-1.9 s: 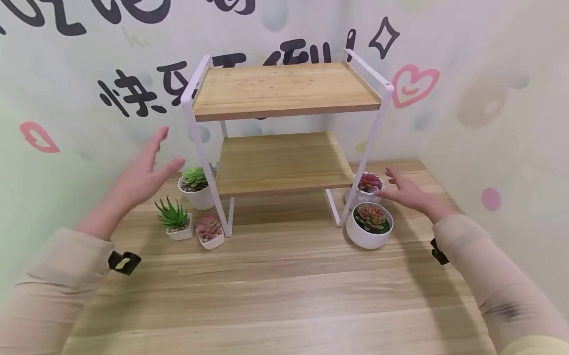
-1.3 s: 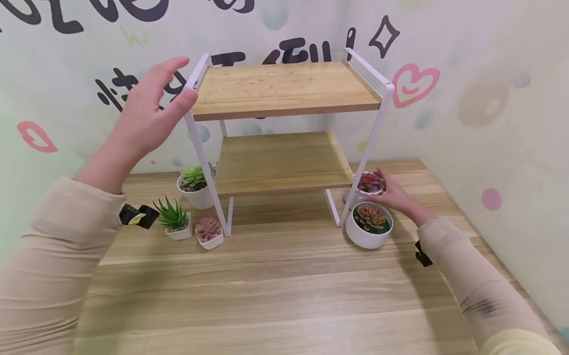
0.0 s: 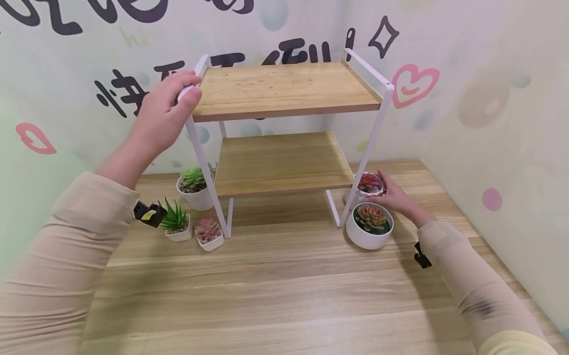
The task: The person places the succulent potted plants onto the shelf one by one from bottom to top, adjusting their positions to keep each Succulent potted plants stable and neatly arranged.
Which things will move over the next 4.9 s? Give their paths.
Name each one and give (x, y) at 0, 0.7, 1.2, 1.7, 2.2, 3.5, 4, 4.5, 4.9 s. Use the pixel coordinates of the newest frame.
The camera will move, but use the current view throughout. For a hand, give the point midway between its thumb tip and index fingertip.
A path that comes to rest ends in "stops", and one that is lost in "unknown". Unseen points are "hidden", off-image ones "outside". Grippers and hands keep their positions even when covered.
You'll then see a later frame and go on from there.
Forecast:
red succulent in ribbed white pot: (367, 187) (367, 188) (367, 188) (367, 188) (367, 188) (385, 181) (391, 176) (387, 195) (361, 212)
right hand: (371, 184) (368, 187) (367, 186) (363, 189) (364, 188) (388, 177) (394, 172) (391, 190) (364, 206)

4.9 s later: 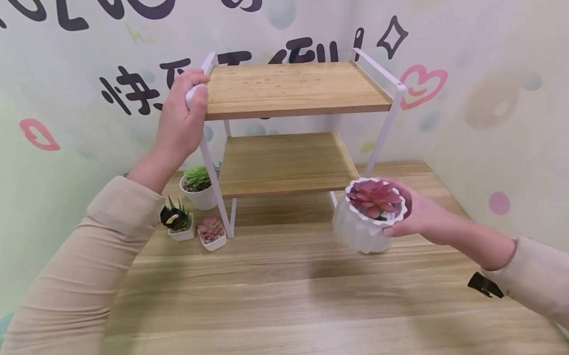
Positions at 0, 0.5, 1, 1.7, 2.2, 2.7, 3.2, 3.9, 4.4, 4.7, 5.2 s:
red succulent in ribbed white pot: (370, 214) (306, 197) (286, 174) (261, 150) (253, 148) (246, 151) stops
right hand: (372, 208) (310, 189) (285, 166) (259, 142) (249, 140) (243, 142) (243, 141) (246, 140) (286, 143) (338, 162) (387, 196)

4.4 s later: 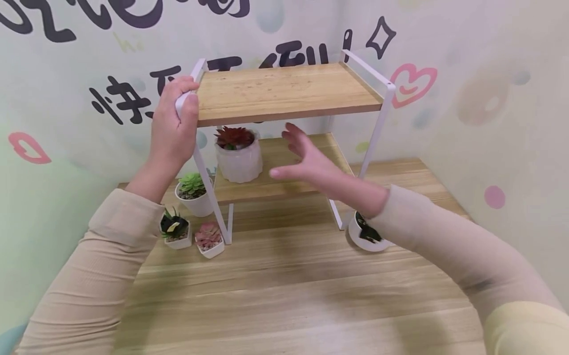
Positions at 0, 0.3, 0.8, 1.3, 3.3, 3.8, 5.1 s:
green-brown succulent in round white bowl: (368, 235) (368, 235) (368, 235) (371, 226) (358, 233) (337, 197) (284, 149)
right hand: (279, 146) (331, 164) (382, 195) (378, 218) (360, 224) (343, 186) (288, 137)

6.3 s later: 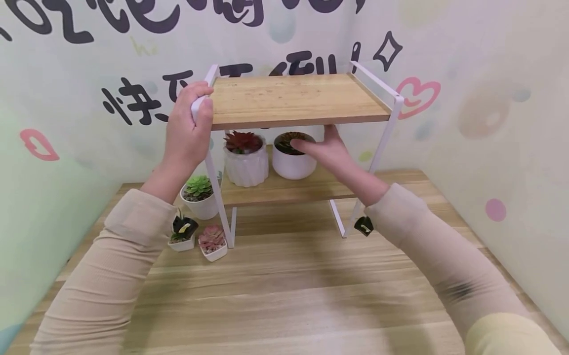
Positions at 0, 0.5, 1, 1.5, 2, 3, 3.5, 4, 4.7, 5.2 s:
left hand: (210, 97) (212, 95) (211, 97) (211, 96) (211, 96) (165, 163) (171, 230) (179, 237) (180, 237) (172, 237)
right hand: (304, 127) (370, 121) (400, 82) (399, 81) (389, 89) stops

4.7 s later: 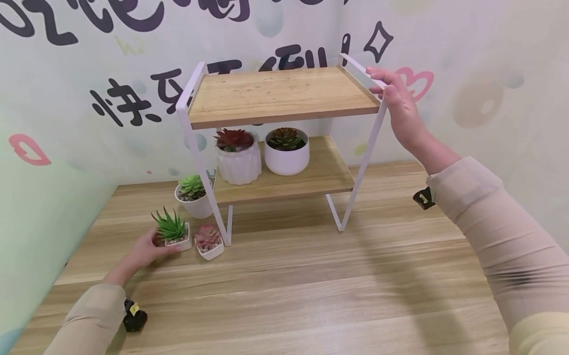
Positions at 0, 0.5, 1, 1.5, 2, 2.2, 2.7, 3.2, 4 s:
spiky green succulent in square pot: (174, 231) (166, 231) (201, 234) (277, 201) (327, 165) (333, 162) (335, 157) (338, 152) (338, 148)
left hand: (176, 237) (167, 238) (201, 241) (273, 211) (320, 175) (328, 171) (331, 167) (332, 160) (331, 154)

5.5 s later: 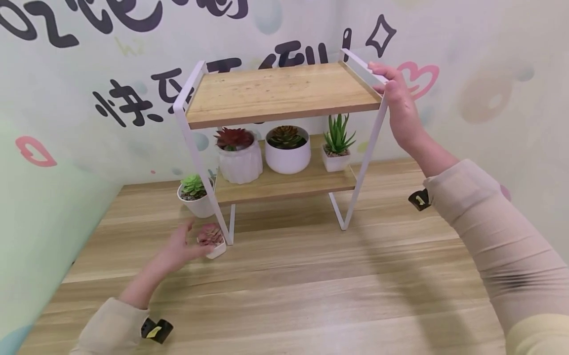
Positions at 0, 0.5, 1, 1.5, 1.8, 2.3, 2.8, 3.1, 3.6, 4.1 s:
pink succulent in square pot: (212, 241) (212, 241) (212, 242) (207, 245) (203, 236) (205, 215) (213, 134) (224, 82) (249, 71) (248, 70)
left hand: (203, 232) (207, 244) (208, 247) (202, 245) (199, 237) (204, 216) (218, 141) (229, 93) (246, 74) (245, 73)

